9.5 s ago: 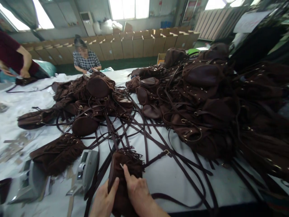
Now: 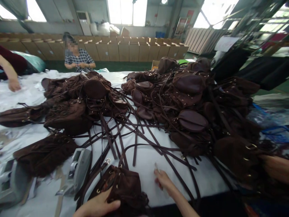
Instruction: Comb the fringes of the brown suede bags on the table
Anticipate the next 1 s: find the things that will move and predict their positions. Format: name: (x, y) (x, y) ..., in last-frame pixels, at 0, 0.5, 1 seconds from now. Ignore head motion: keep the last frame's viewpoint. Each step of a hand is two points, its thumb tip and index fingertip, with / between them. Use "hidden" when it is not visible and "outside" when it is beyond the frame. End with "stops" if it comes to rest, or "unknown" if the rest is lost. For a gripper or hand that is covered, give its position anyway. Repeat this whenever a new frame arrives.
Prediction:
small pale comb: (157, 171) (160, 175) (119, 176)
right hand: (148, 171)/(148, 174) (158, 166)/(153, 164) (128, 185)/(122, 171)

